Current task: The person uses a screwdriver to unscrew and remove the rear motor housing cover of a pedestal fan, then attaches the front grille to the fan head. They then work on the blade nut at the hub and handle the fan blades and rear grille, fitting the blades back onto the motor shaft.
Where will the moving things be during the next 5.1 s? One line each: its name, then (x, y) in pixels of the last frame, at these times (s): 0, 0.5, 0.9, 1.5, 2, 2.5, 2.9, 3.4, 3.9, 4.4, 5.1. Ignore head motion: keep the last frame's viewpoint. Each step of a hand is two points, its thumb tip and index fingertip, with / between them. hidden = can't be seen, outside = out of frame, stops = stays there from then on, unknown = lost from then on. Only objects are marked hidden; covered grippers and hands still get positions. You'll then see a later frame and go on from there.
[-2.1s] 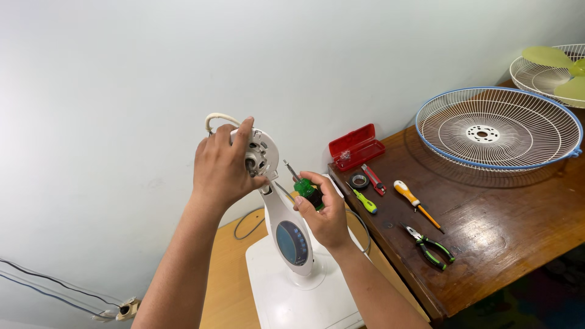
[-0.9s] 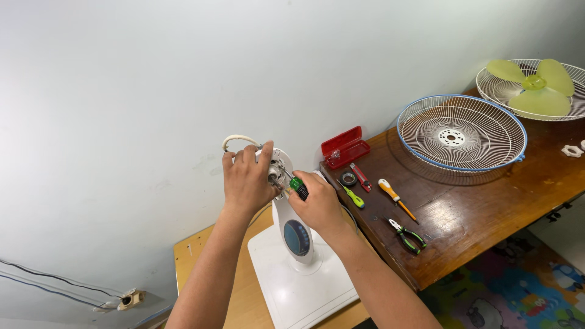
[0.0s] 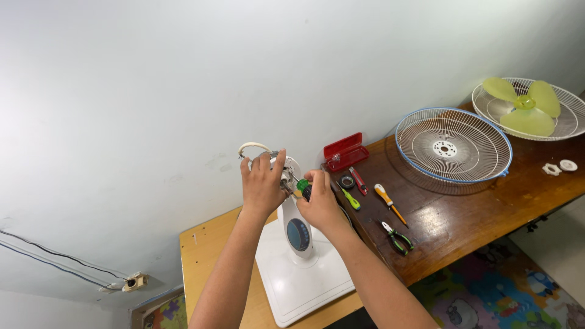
stubby green and black screwdriver: (303, 186) (300, 178) (302, 174) (293, 179) (286, 184) (278, 183) (276, 181) (273, 179) (270, 175) stops
left hand: (288, 187)/(282, 151) (289, 180)/(283, 142) (288, 180)/(283, 141) (281, 183)/(273, 146) (274, 183)/(269, 146) (270, 188)/(263, 147) (266, 187)/(259, 147) (262, 188)/(255, 147) stops
right hand: (301, 198)/(308, 176) (300, 183)/(306, 172) (299, 179)/(312, 164) (290, 184)/(302, 168) (282, 193)/(299, 172) (275, 187)/(294, 163) (275, 183)/(290, 166) (270, 181)/(285, 163) (266, 178)/(282, 160) (263, 177)/(281, 158) (262, 184)/(274, 161)

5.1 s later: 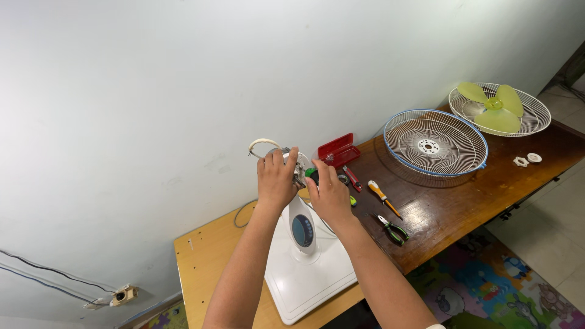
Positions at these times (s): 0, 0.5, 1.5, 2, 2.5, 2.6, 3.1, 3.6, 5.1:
stubby green and black screwdriver: (311, 173) (311, 175) (309, 177) (306, 178) (358, 193) (380, 199) (412, 219) (409, 211) (228, 311)
left hand: (300, 183)/(294, 147) (298, 184)/(293, 149) (299, 184)/(293, 149) (296, 183)/(291, 150) (305, 189)/(304, 161) (337, 200)/(340, 184) (382, 206)/(380, 201) (385, 193)/(381, 191) outside
right hand: (307, 181)/(316, 161) (308, 185)/(318, 163) (304, 185)/(315, 170) (300, 181)/(313, 174) (359, 194)/(358, 189) (381, 199)/(379, 194) (409, 217)/(411, 213) (405, 207)/(406, 203) (238, 311)/(220, 313)

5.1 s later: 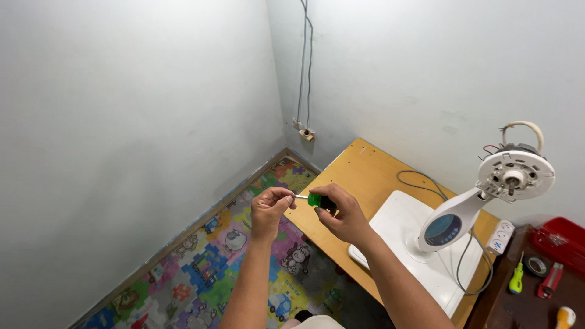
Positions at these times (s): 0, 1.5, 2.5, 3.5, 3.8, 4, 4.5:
stubby green and black screwdriver: (315, 199) (433, 218) (494, 210) (497, 191) (506, 193) (510, 194) (503, 203)
small metal screw: (292, 196) (412, 200) (499, 193) hidden hidden hidden hidden
left hand: (290, 198)/(290, 193) (406, 196)/(412, 195) (493, 193)/(507, 200) (486, 170)/(527, 152) (490, 172)/(528, 156) (490, 175)/(525, 156) (495, 184)/(528, 161)
right hand: (319, 208)/(312, 192) (432, 224)/(434, 212) (480, 210)/(511, 212) (478, 189)/(508, 195) (489, 189)/(519, 196) (489, 190)/(522, 196) (485, 205)/(518, 215)

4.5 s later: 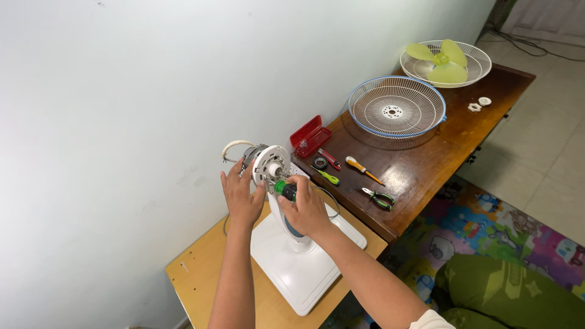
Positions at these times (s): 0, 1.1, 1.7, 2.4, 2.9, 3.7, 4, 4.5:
right hand: (281, 198)/(292, 183) (281, 197)/(292, 176) (280, 197)/(289, 170) (279, 195)/(290, 174) (280, 198)/(292, 171) (278, 195)/(290, 184) (280, 198)/(291, 183) (280, 197)/(294, 180)

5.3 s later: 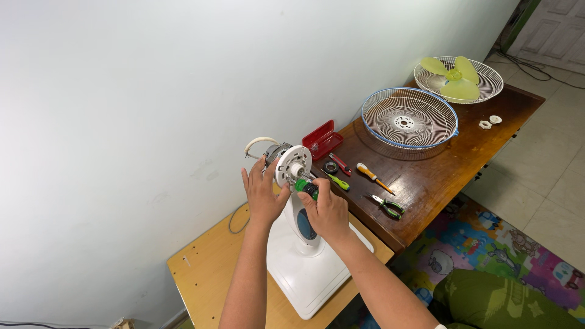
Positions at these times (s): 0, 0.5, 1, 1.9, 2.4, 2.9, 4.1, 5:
left hand: (288, 186)/(277, 159) (287, 185)/(276, 159) (286, 184)/(277, 158) (287, 183)/(277, 157) (287, 183)/(278, 158) (286, 183)/(276, 158) (288, 182)/(278, 142) (286, 185)/(275, 146)
right hand: (301, 194)/(315, 183) (304, 197)/(313, 182) (304, 194)/(313, 178) (299, 195)/(313, 178) (294, 195)/(305, 180) (290, 193)/(304, 179) (304, 195)/(303, 177) (298, 200)/(304, 185)

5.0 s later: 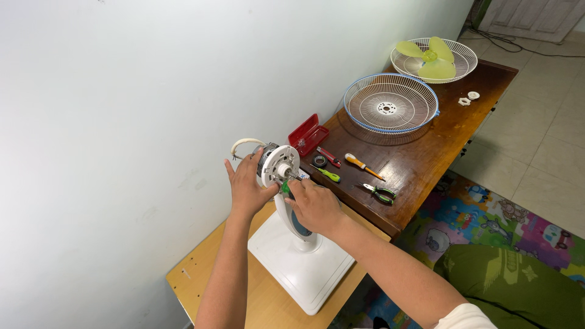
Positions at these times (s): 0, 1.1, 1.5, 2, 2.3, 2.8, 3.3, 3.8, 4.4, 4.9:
stubby green and black screwdriver: (285, 188) (296, 169) (292, 169) (290, 166) (291, 166) (289, 166) (289, 169) (289, 169) (291, 169) (306, 168)
left hand: (276, 188)/(260, 150) (278, 168)/(258, 150) (276, 168)/(260, 149) (275, 168)/(262, 150) (275, 169)/(262, 151) (276, 168)/(262, 150) (275, 168)/(263, 150) (275, 168)/(263, 150) (275, 168)/(263, 151) (285, 167)/(264, 147)
right hand: (289, 202)/(293, 187) (295, 178)/(302, 163) (295, 182)/(296, 163) (289, 177)/(297, 159) (290, 173)/(301, 160) (287, 174)/(298, 160) (286, 179)/(300, 169) (285, 178)/(300, 169) (283, 175)/(300, 168) (301, 175)/(313, 166)

